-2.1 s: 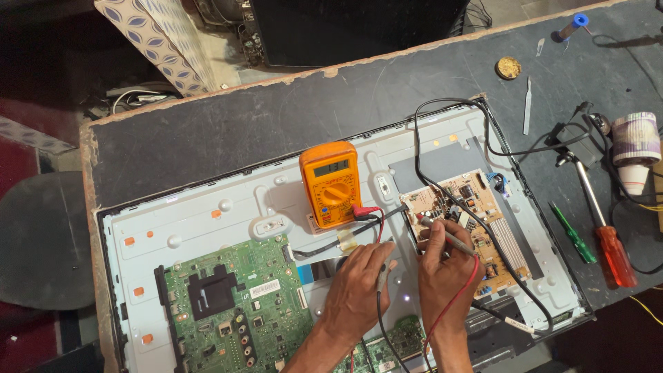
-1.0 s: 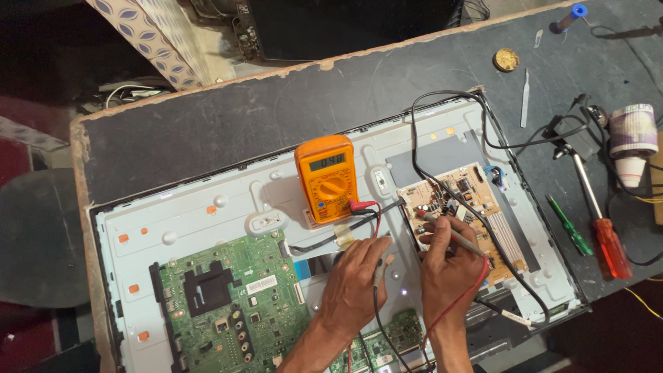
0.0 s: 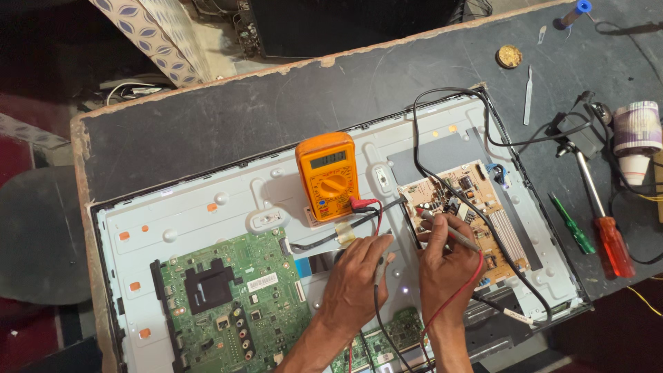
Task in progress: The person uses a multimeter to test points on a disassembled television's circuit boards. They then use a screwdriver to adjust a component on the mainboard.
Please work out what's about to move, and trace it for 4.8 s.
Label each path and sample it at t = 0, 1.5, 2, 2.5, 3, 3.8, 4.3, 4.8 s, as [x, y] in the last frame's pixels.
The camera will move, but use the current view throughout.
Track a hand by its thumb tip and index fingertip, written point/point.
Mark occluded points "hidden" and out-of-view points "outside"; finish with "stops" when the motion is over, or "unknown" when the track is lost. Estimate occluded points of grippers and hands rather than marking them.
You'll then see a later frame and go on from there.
grey multimeter probe with red tip and red lead: [450, 231] [448, 230] [400, 301] [395, 366] outside outside outside outside
grey multimeter probe with black lead: [381, 268] [383, 267] [381, 306] outside outside outside outside outside
black flat ribbon cable with blue end: [321, 262] [321, 262] [321, 262] [321, 262] [321, 262] [321, 262] [339, 264] [334, 257]
left hand: [380, 268]/[388, 236] [381, 265]/[388, 236] [376, 314]/[382, 293] [329, 363]/[324, 347] outside [327, 299]/[319, 275] [315, 280]/[318, 257] [318, 277]/[315, 251]
right hand: [439, 217]/[433, 218] [437, 217]/[432, 219] [391, 333]/[385, 313] outside outside outside outside outside

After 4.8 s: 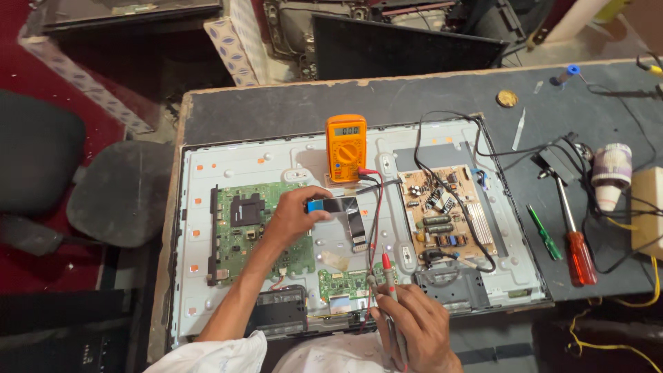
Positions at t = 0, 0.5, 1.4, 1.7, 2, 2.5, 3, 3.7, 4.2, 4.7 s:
grey multimeter probe with red tip and red lead: [391, 282] [408, 281] [407, 272] [401, 269] [397, 269] [383, 269] [381, 265] [382, 260] [379, 260] [377, 258]
grey multimeter probe with black lead: [375, 289] [386, 285] [384, 277] [378, 276] [373, 276] [361, 276] [359, 272] [360, 268] stops
black flat ribbon cable with blue end: [343, 204] [343, 197] [315, 184] [350, 206] stops
left hand: [328, 218]/[329, 198] [308, 211]/[319, 192] [283, 193]/[285, 185] [318, 219]/[326, 197] [261, 206]/[256, 170] [265, 229]/[248, 190] [294, 227]/[282, 194] [312, 232]/[296, 194] [313, 232]/[300, 194] [313, 233]/[301, 200]
right hand: [374, 305]/[382, 295] [390, 295]/[397, 289] [388, 285]/[396, 278] [384, 285]/[390, 277] [382, 285]/[388, 277] [369, 286]/[374, 278] [367, 283]/[372, 276] [368, 277]/[373, 270] stops

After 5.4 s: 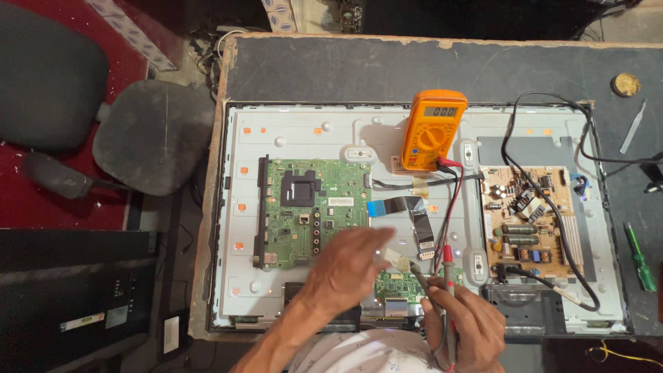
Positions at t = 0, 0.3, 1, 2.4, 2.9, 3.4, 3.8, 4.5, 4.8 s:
grey multimeter probe with red tip and red lead: [449, 276] [435, 278] [473, 273] [545, 234] [520, 235] [517, 232] [521, 206] [519, 200] [517, 201]
grey multimeter probe with black lead: [421, 278] [411, 287] [397, 249] [355, 198] [340, 163] [343, 159] stops
left hand: [386, 263]/[389, 231] [404, 292]/[414, 276] [415, 249]/[416, 235] [371, 187]/[369, 180] [354, 157]/[353, 155] [356, 154]/[356, 150] stops
right hand: [427, 294]/[437, 286] [416, 298]/[425, 290] [460, 286]/[476, 275] [535, 227]/[543, 219] [509, 231]/[518, 221] [508, 227]/[516, 218] [512, 203]/[518, 195] [514, 197]/[516, 189] [510, 198]/[512, 188]

